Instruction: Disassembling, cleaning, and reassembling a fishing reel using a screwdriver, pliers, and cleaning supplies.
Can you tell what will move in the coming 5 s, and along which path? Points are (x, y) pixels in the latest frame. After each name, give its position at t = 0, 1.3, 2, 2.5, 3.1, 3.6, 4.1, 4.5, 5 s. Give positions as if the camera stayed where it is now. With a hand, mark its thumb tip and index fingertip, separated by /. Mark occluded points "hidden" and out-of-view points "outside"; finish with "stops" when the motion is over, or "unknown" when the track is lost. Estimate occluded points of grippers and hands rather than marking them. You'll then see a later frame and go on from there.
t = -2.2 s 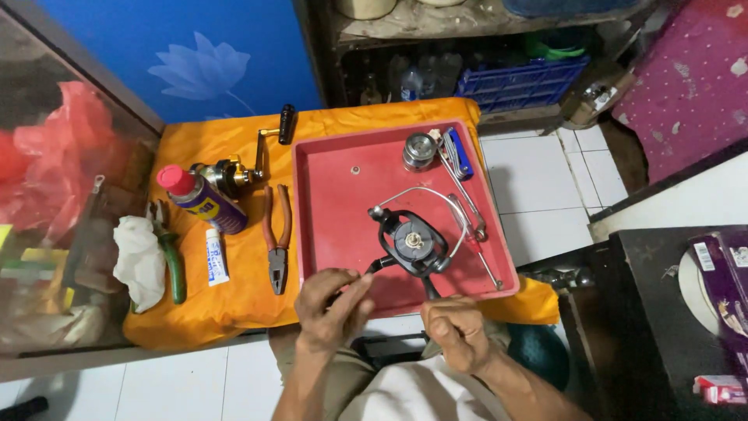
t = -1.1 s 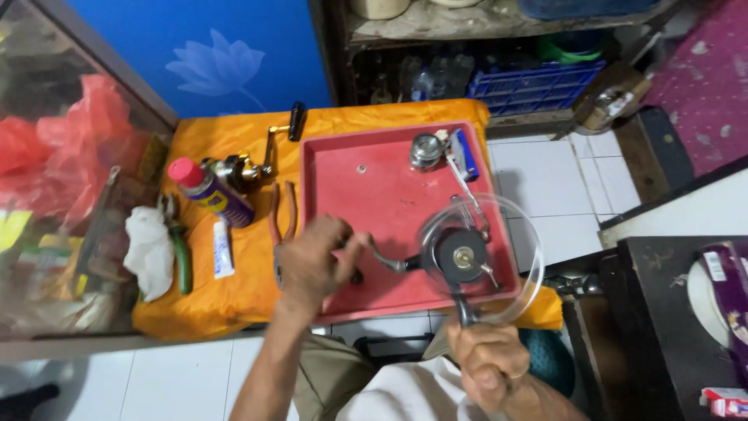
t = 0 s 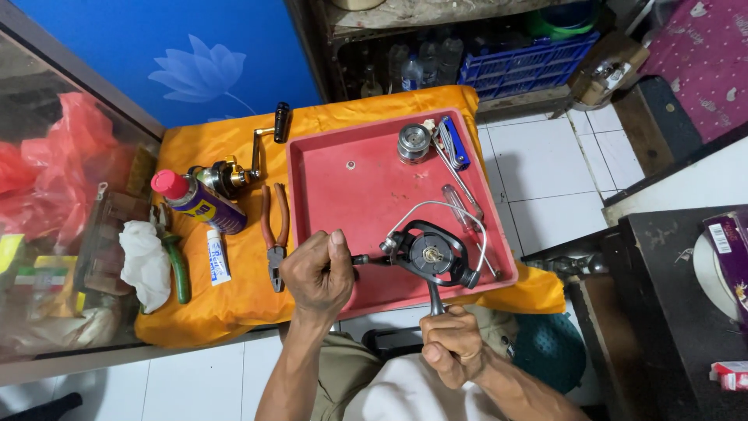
black spinning fishing reel: (430, 254) (449, 240) (423, 248) (422, 246) (428, 245) (434, 239) (435, 252) (434, 235) (419, 249)
left hand: (335, 235)/(326, 275) (351, 245)/(346, 256) (332, 243)/(318, 270) (324, 225)/(317, 250) (364, 263)/(346, 259) (372, 288)/(369, 281) (365, 261)/(360, 258) (381, 297)/(377, 293) (338, 225)/(335, 238)
right hand: (427, 344)/(442, 355) (472, 337)/(475, 351) (459, 341)/(464, 353) (457, 340)/(464, 351) (453, 331)/(462, 345) (465, 320)/(468, 338) (455, 338)/(462, 356) (462, 322)/(465, 338) (447, 341)/(455, 353)

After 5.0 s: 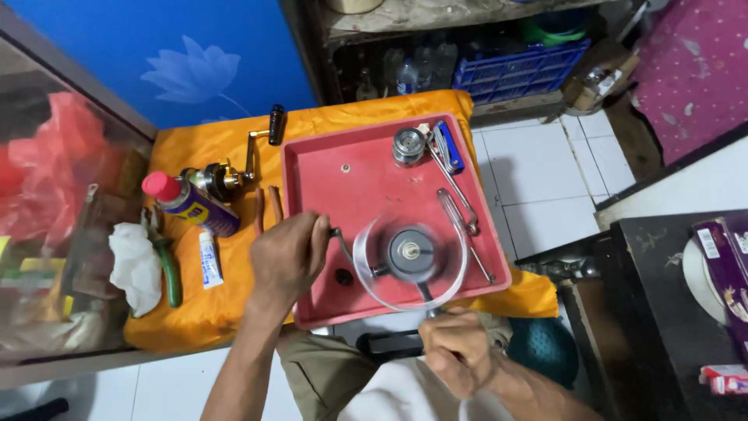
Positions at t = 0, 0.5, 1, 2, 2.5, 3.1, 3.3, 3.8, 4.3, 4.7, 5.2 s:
black spinning fishing reel: (410, 254) (426, 232) (435, 223) (412, 227) (402, 234) (409, 229) (429, 212) (406, 236) (406, 229) (402, 235) (411, 225)
left hand: (329, 231)/(327, 243) (351, 248)/(341, 251) (355, 232)/(343, 241) (357, 266)/(355, 279) (319, 227)/(316, 240) (347, 258)/(346, 262) (356, 263)/(351, 271) (336, 244)/(340, 261) (332, 219)/(325, 238) (347, 238)/(333, 256) (330, 213)/(324, 231)
right hand: (438, 346)/(447, 358) (452, 318)/(468, 334) (467, 308)/(474, 322) (421, 295)/(451, 313) (424, 315)/(452, 329) (427, 290)/(454, 311) (452, 296)/(474, 317) (428, 297)/(444, 316) (440, 295)/(456, 316) (423, 291)/(437, 323) (437, 306)/(438, 319)

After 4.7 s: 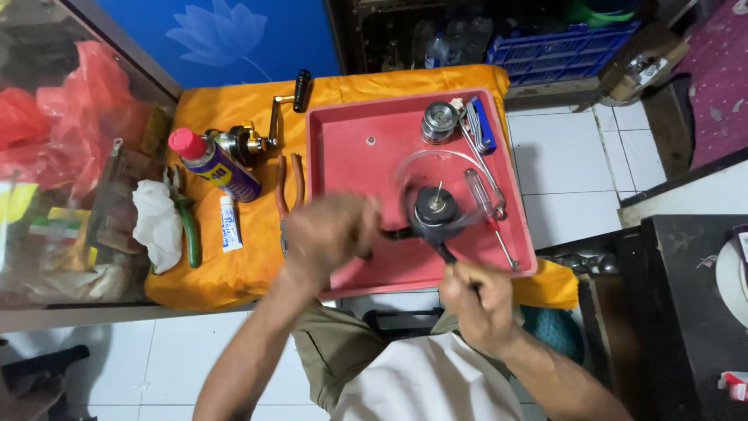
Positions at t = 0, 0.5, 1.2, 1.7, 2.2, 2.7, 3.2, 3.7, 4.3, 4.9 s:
black spinning fishing reel: (435, 215) (445, 205) (468, 210) (470, 233) (453, 234) (478, 217) (470, 219) (458, 215) (429, 224) (364, 149)
left hand: (377, 214)/(361, 231) (362, 186)/(354, 204) (406, 253)/(385, 251) (384, 232)/(367, 243) (393, 281)/(376, 284) (402, 275)/(386, 289) (367, 207)/(355, 227) (380, 232)/(359, 244) (402, 273)/(406, 200) (341, 112)/(369, 123)
right hand: (453, 274)/(463, 307) (467, 290)/(464, 304) (481, 286)/(495, 307) (494, 326)/(502, 338) (480, 327)/(492, 339) (503, 307)/(505, 320) (513, 315)/(506, 327) (501, 309)/(500, 323) (451, 337)/(451, 340) (416, 266)/(416, 229)

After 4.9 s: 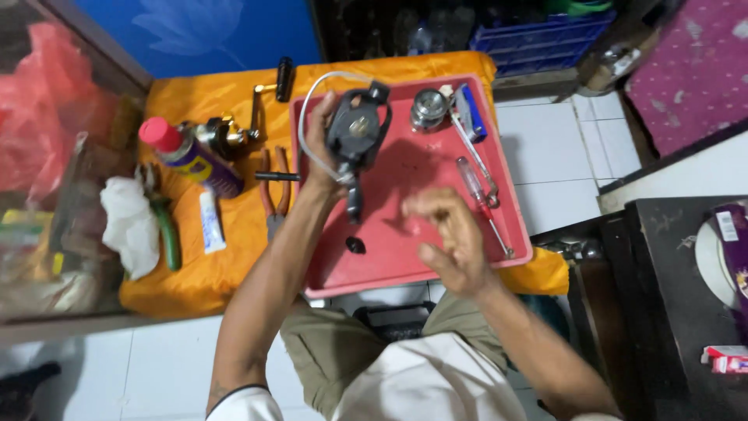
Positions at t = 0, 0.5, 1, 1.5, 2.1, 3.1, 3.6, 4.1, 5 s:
black spinning fishing reel: (355, 134) (343, 132) (324, 122) (328, 127) (335, 157) (329, 176) (328, 184) (317, 188) (333, 109)
white tissue: (130, 225) (130, 225) (130, 225) (130, 225) (130, 225) (82, 209) (57, 176) (98, 219) (407, 110)
crumpled white tissue piece: hidden hidden hidden hidden hidden (70, 236) (119, 248) stops
left hand: (331, 95)/(360, 107) (328, 94)/(353, 107) (292, 83)/(329, 99) (298, 91)/(327, 90) (285, 92)/(340, 105) (284, 120)/(319, 118) (280, 124)/(321, 126) (271, 131)/(312, 128) (303, 56)/(347, 81)
right hand: (420, 252)/(417, 215) (527, 273)/(517, 305) (404, 110)/(412, 120) (360, 151)/(356, 138) (210, 219)/(207, 214) (90, 171)/(87, 164) (73, 151)/(60, 148) (144, 280)/(122, 252) (401, 105)/(409, 82)

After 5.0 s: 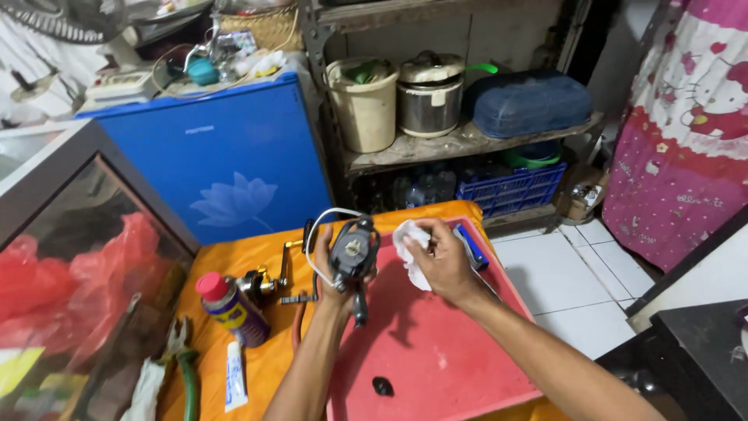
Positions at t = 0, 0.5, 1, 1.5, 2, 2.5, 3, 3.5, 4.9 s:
black spinning fishing reel: (352, 253) (357, 257) (357, 265) (359, 263) (359, 270) (356, 272) (356, 279) (355, 271) (363, 268)
white tissue: (413, 248) (375, 250) (372, 249) (388, 243) (377, 269) (371, 255) (365, 258) (372, 258) (384, 258)
left hand: (328, 217)/(362, 231) (347, 239)/(361, 245) (350, 241)/(362, 232) (347, 244)/(358, 242) (346, 250)/(355, 252) (350, 254)/(355, 258) (347, 252)/(362, 249) (343, 246)/(361, 246) (365, 243)/(369, 249)
right hand: (407, 244)/(411, 227) (375, 256)/(377, 254) (369, 271)/(359, 246) (381, 265)/(372, 262) (389, 259)/(372, 250) (376, 277)/(361, 246) (372, 276)/(369, 258) (382, 271)/(379, 266) (388, 262)/(379, 250)

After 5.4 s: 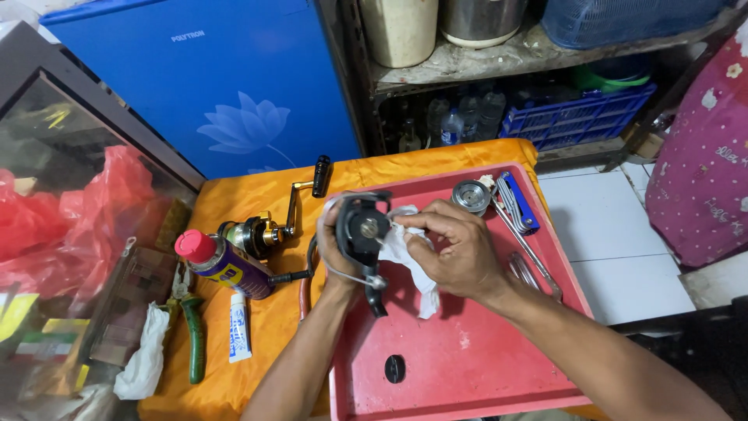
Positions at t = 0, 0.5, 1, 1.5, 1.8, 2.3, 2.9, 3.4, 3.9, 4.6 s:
black spinning fishing reel: (362, 232) (355, 231) (359, 232) (354, 224) (364, 226) (363, 229) (358, 226) (359, 227) (361, 226) (380, 222)
white tissue: (408, 251) (386, 239) (377, 259) (387, 231) (389, 240) (388, 244) (394, 223) (419, 203) (427, 222) (401, 212)
left hand: (337, 203)/(348, 209) (336, 198)/(343, 213) (340, 199)/(354, 209) (341, 195)/(349, 213) (352, 198)/(364, 208) (366, 201)/(368, 205) (348, 197)/(360, 207) (347, 201)/(363, 213) (350, 201)/(365, 215) (352, 194)/(369, 206)
right hand: (409, 235)/(397, 223) (397, 242)/(385, 241) (389, 261)/(381, 253) (399, 237)/(389, 229) (403, 243)/(394, 239) (398, 257)/(397, 247) (410, 230)/(401, 225) (420, 204)/(425, 196) (415, 214)/(420, 213) (406, 228)/(403, 216)

